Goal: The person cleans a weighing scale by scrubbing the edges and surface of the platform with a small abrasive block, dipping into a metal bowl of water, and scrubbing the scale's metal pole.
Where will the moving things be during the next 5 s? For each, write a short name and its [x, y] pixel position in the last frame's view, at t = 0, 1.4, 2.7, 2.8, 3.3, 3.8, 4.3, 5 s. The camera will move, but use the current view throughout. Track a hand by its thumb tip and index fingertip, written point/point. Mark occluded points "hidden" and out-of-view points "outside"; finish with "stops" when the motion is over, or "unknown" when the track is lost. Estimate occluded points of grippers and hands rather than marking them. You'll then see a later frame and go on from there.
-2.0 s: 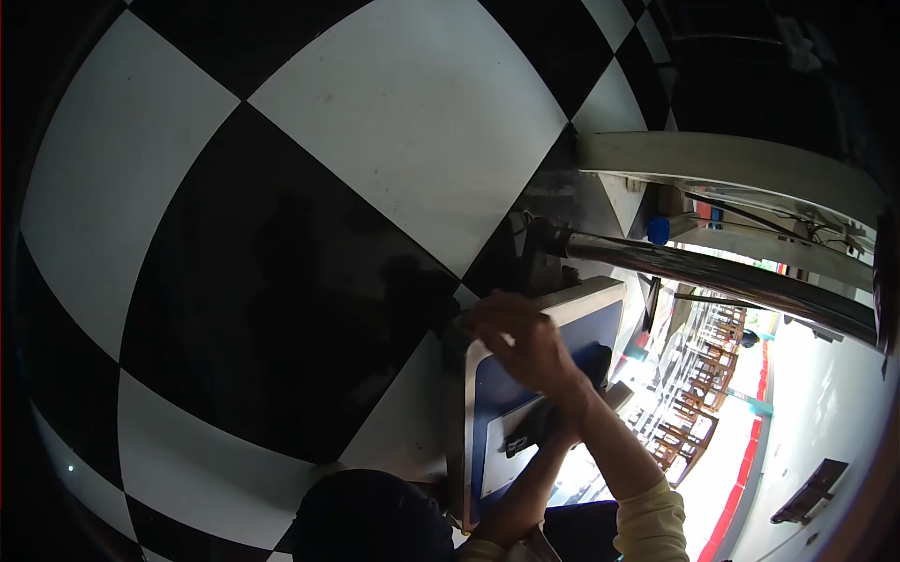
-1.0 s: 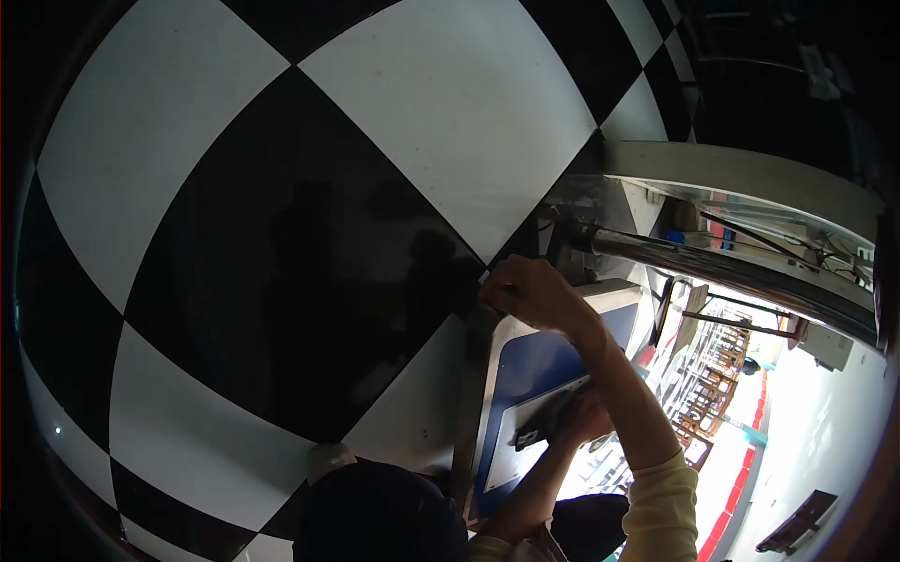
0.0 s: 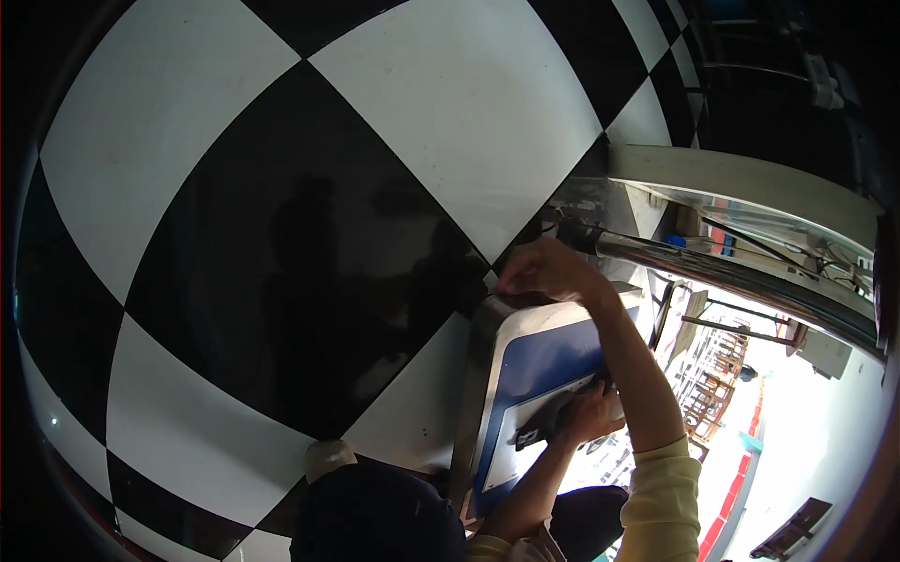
small worn abrasive piece: [491, 285] hidden hidden hidden [626, 422] [591, 414] hidden hidden
dark gray cloth with plastic-wrapped white block: [558, 412] [599, 396] [576, 413] [594, 403] [602, 413] [601, 404] [600, 399] [593, 396]
left hand: [625, 423]/[615, 385] [626, 422]/[612, 397] [622, 429]/[613, 398] [620, 430]/[612, 400] [612, 421]/[607, 400] [612, 408]/[605, 382] [602, 413]/[597, 384] [590, 410]/[589, 380]
right hand: [511, 292]/[505, 289] [634, 277]/[625, 281] [611, 310]/[609, 303] [653, 325]/[652, 318] [629, 424]/[629, 420] [584, 423]/[585, 419] [593, 427]/[596, 423] [601, 427]/[603, 419]

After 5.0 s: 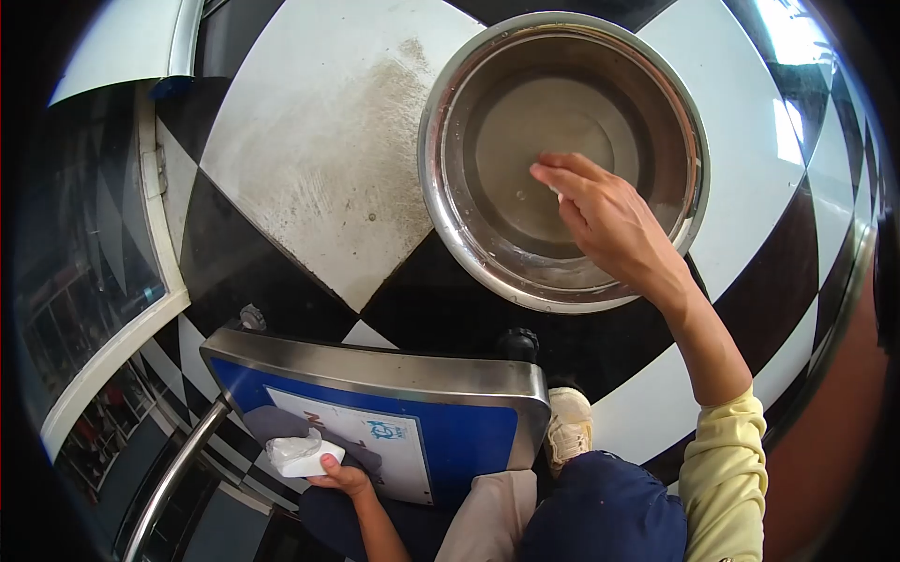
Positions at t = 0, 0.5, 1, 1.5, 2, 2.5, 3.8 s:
small worn abrasive piece: hidden hidden [540, 394] [523, 383] [502, 366] [553, 377] [522, 358]
right hand: [571, 194]/[547, 174] [560, 219]/[547, 214] [560, 392]/[541, 392] [545, 379]/[534, 381] [516, 363]/[509, 361] [557, 368]/[554, 366] [536, 354]/[523, 354]

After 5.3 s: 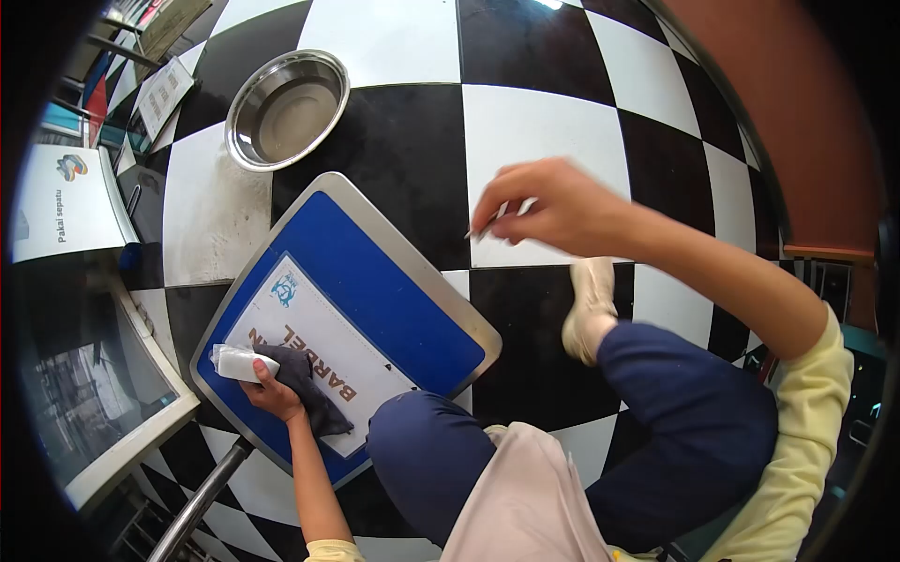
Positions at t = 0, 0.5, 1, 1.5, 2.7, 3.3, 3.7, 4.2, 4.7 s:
small worn abrasive piece: [471, 233] [445, 312] [496, 222] [533, 213] [455, 225] [463, 241] [471, 244] [476, 239] [505, 225]
dark gray cloth with plastic-wrapped white block: [270, 372] [267, 372] [399, 321] [468, 299] [253, 260] [288, 457] [275, 472] [242, 396] [235, 397]
left hand: [252, 361]/[244, 354] [253, 364]/[240, 356] [427, 336]/[391, 311] [495, 317]/[463, 295] [267, 250]/[250, 260] [291, 454]/[266, 451] [273, 469]/[262, 465] [252, 393]/[240, 388] [236, 390]/[230, 391]
right hand: [499, 226]/[484, 227] [462, 322]/[457, 317] [505, 225]/[502, 218] [540, 216]/[539, 211] [466, 228]/[459, 223] [475, 241]/[467, 236] [483, 246]/[475, 241] [489, 242]/[482, 239] [515, 229]/[509, 222]

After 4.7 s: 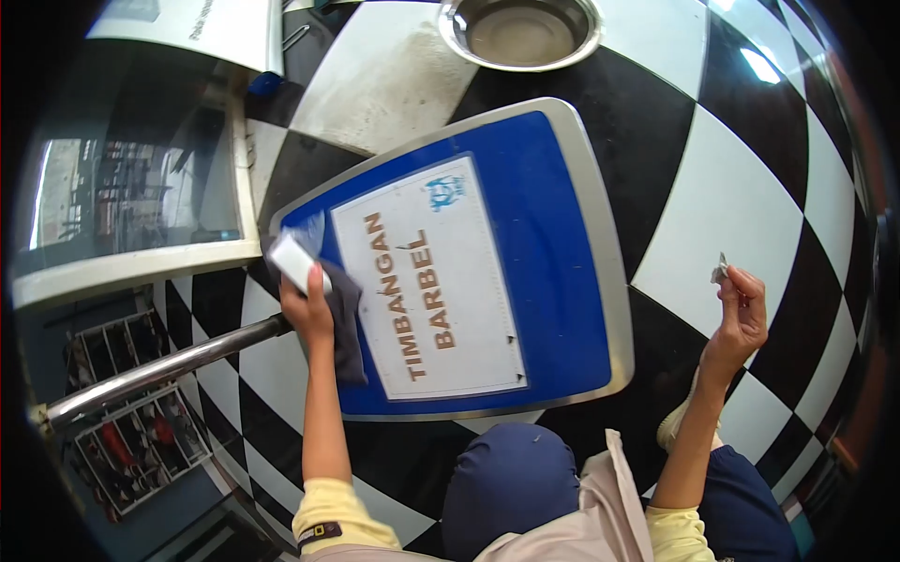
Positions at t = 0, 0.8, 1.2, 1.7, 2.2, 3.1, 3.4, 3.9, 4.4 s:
small worn abrasive piece: [720, 270] [752, 308] [734, 317] [826, 314] [810, 314] [794, 307] [789, 304] [762, 284] [753, 241]
dark gray cloth with plastic-wrapped white block: [309, 274] [447, 183] [658, 209] [629, 165] [650, 332] [648, 385] [632, 147] [383, 134] [320, 261]
left hand: [315, 268]/[307, 265] [472, 176]/[432, 162] [671, 234]/[647, 198] [650, 183]/[612, 152] [662, 351]/[636, 322] [649, 426]/[641, 389] [649, 159]/[619, 132] [387, 92]/[387, 112] [314, 241]/[302, 246]
right hand: [725, 280]/[727, 270] [754, 317]/[759, 311] [737, 324]/[741, 319] [825, 322]/[829, 317] [810, 322]/[813, 318] [793, 314]/[797, 311] [789, 311]/[793, 308] [763, 295]/[768, 286] [759, 253]/[761, 243]

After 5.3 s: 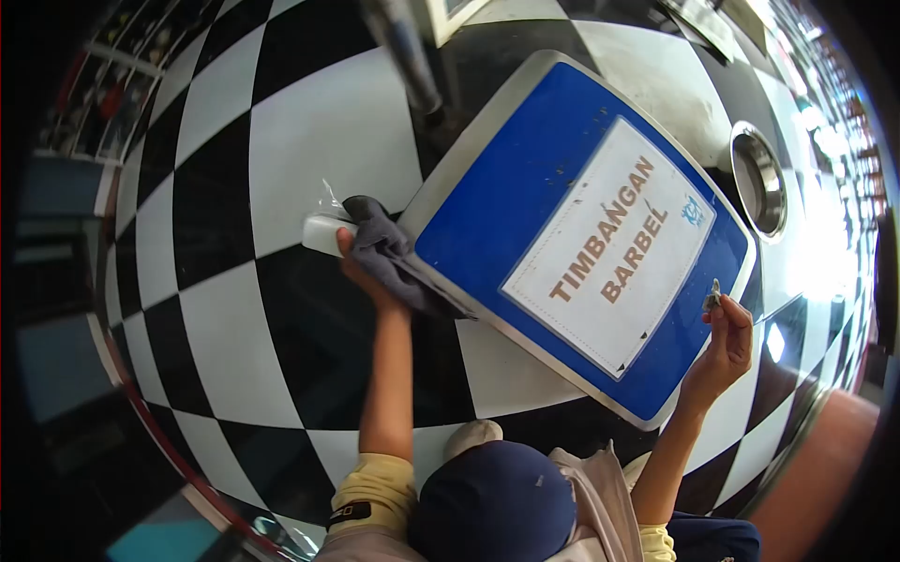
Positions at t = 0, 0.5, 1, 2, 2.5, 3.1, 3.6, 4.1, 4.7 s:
small worn abrasive piece: [713, 296] [694, 307] [673, 321] hidden hidden hidden hidden hidden outside
dark gray cloth with plastic-wrapped white block: [366, 246] [522, 363] [377, 260] [459, 157] [467, 162] [460, 173] [459, 180] [453, 189] [452, 190]
left hand: [343, 239]/[375, 221] [531, 373]/[526, 352] [371, 259]/[374, 243] [501, 194]/[452, 182] [502, 191]/[452, 186] [508, 200]/[454, 183] [502, 195]/[453, 187] [500, 204]/[453, 172] [498, 205]/[450, 182]
right hand: [720, 307]/[720, 300] [702, 319]/[705, 305] [684, 330]/[686, 319] unknown

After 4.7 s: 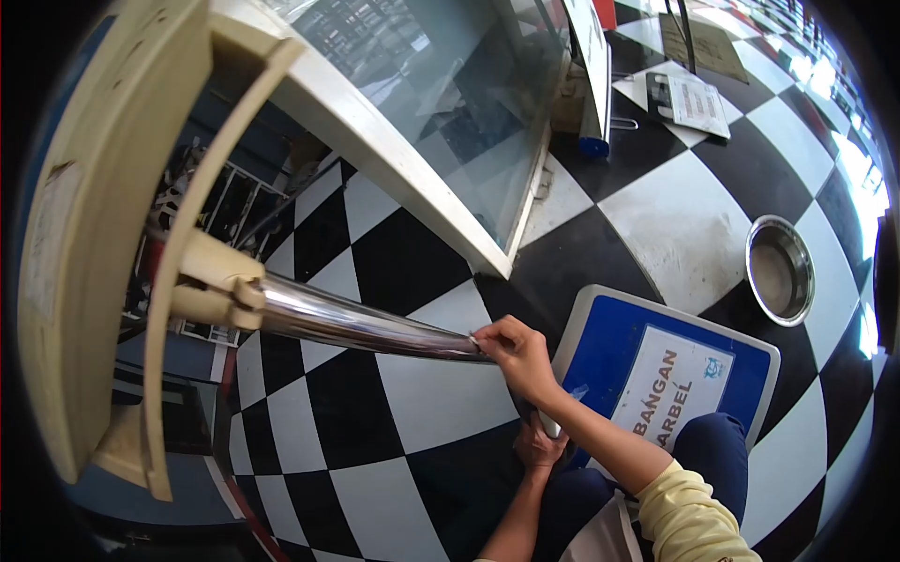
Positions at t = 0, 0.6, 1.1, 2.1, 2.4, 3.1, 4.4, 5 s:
small worn abrasive piece: [475, 340] [466, 337] [490, 352] [385, 345] [456, 369] [462, 365] [456, 371] hidden
left hand: [572, 422]/[541, 412] [567, 425]/[541, 416] [569, 420]/[542, 413] [569, 417]/[543, 419] [566, 419]/[541, 423] [559, 426]/[535, 425] [552, 428]/[533, 425] [551, 431]/[531, 423]
right hand: [482, 344]/[478, 335] [475, 343]/[474, 336] [492, 357]/[493, 353] [414, 357]/[384, 355] [480, 373]/[456, 370] [483, 372]/[464, 369] [477, 377]/[455, 374] [466, 357]/[465, 350]

